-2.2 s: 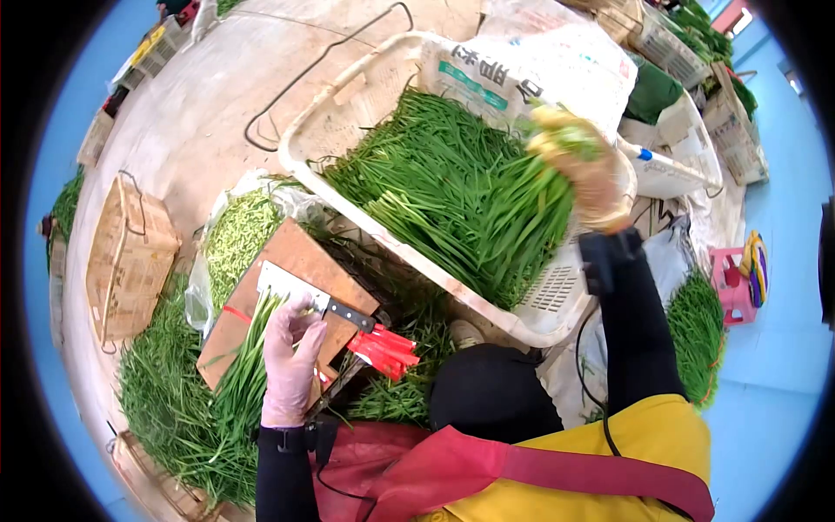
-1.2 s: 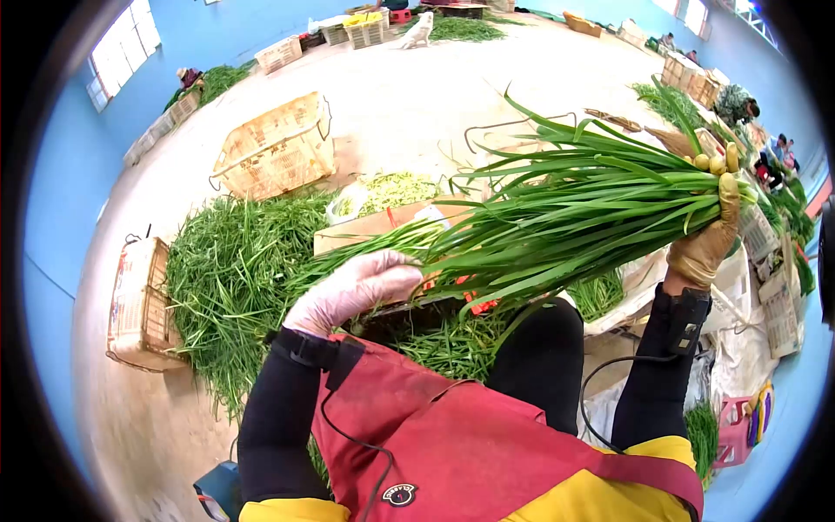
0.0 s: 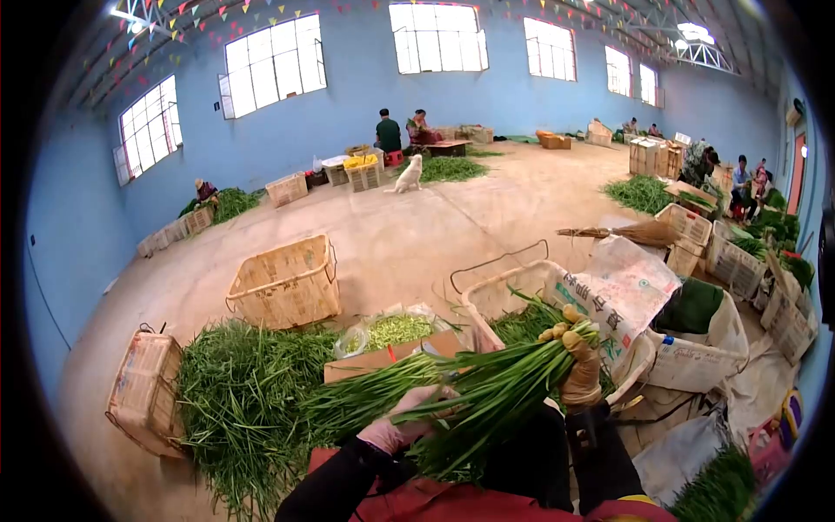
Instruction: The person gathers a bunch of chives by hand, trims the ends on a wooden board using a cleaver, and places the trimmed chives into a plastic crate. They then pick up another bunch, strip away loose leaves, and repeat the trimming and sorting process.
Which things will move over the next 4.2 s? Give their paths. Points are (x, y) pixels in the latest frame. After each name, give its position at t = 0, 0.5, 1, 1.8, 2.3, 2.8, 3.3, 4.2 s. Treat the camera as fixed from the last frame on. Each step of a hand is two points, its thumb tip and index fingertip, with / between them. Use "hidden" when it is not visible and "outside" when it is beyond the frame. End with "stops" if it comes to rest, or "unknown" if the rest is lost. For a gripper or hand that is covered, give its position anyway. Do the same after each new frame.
bunch of green chives: (506, 385) (490, 388) (505, 396) (466, 408) (479, 408) (486, 411) stops
left hand: (455, 393)/(460, 394) (410, 415)/(415, 414) (310, 435)/(312, 437) (224, 510)/(224, 503) (430, 449)/(435, 438) (446, 447)/(448, 440) (462, 478)/(476, 452) (464, 430)/(452, 430)
right hand: (569, 332)/(569, 307) (559, 333)/(556, 310) (595, 329)/(596, 311) (545, 340)/(539, 313) (558, 347)/(556, 318) (559, 349)/(557, 324) (574, 348)/(572, 321) (549, 365)/(548, 336)

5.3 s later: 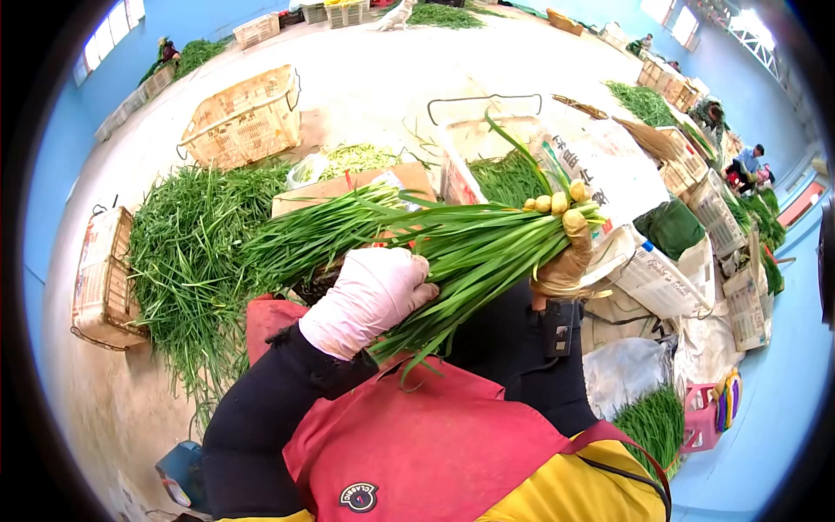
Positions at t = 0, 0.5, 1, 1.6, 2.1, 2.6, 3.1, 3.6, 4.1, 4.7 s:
bunch of green chives: (485, 254) (484, 261) (480, 288) (472, 294) (564, 191) (552, 218) (454, 276) (468, 257) (346, 305) (307, 343)
left hand: (431, 284)/(407, 282) (471, 272)/(469, 275) (492, 268)/(506, 257) (492, 268)/(509, 247) (373, 307)/(386, 294) (314, 199)/(321, 179) (416, 251)/(439, 235) (430, 369)/(460, 341) (261, 340)/(264, 316) (265, 397)/(250, 360)
right hand: (575, 217)/(576, 183) (553, 226)/(555, 192) (534, 243)/(523, 197) (543, 232)/(540, 203) (679, 192)/(679, 174) (691, 194)/(692, 172) (625, 177)/(624, 134) (572, 165)/(568, 139) (465, 227)/(441, 220) (348, 332)/(367, 287)

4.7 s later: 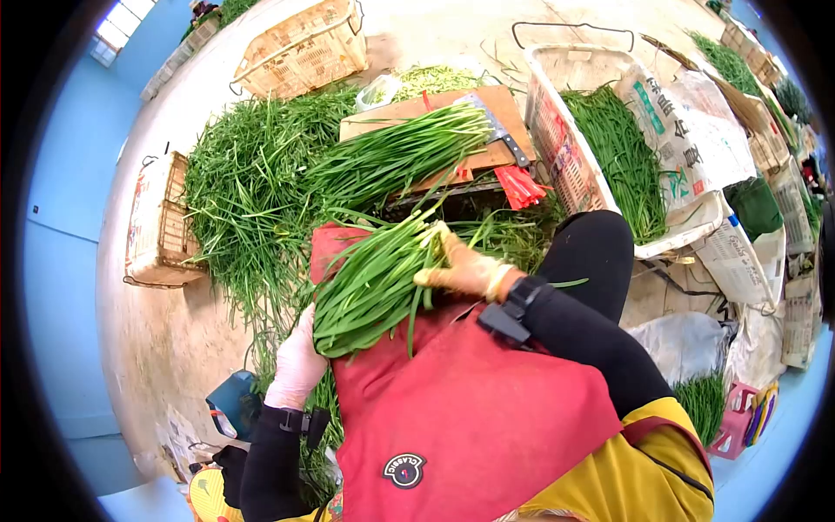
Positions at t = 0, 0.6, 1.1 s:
bunch of green chives: (376, 281) (377, 295) (382, 304)
left hand: (324, 340)/(310, 300) (312, 339)/(300, 316) (298, 333)/(300, 312)
right hand: (424, 271)/(448, 219) (494, 213)/(496, 217) (440, 230)/(443, 227)

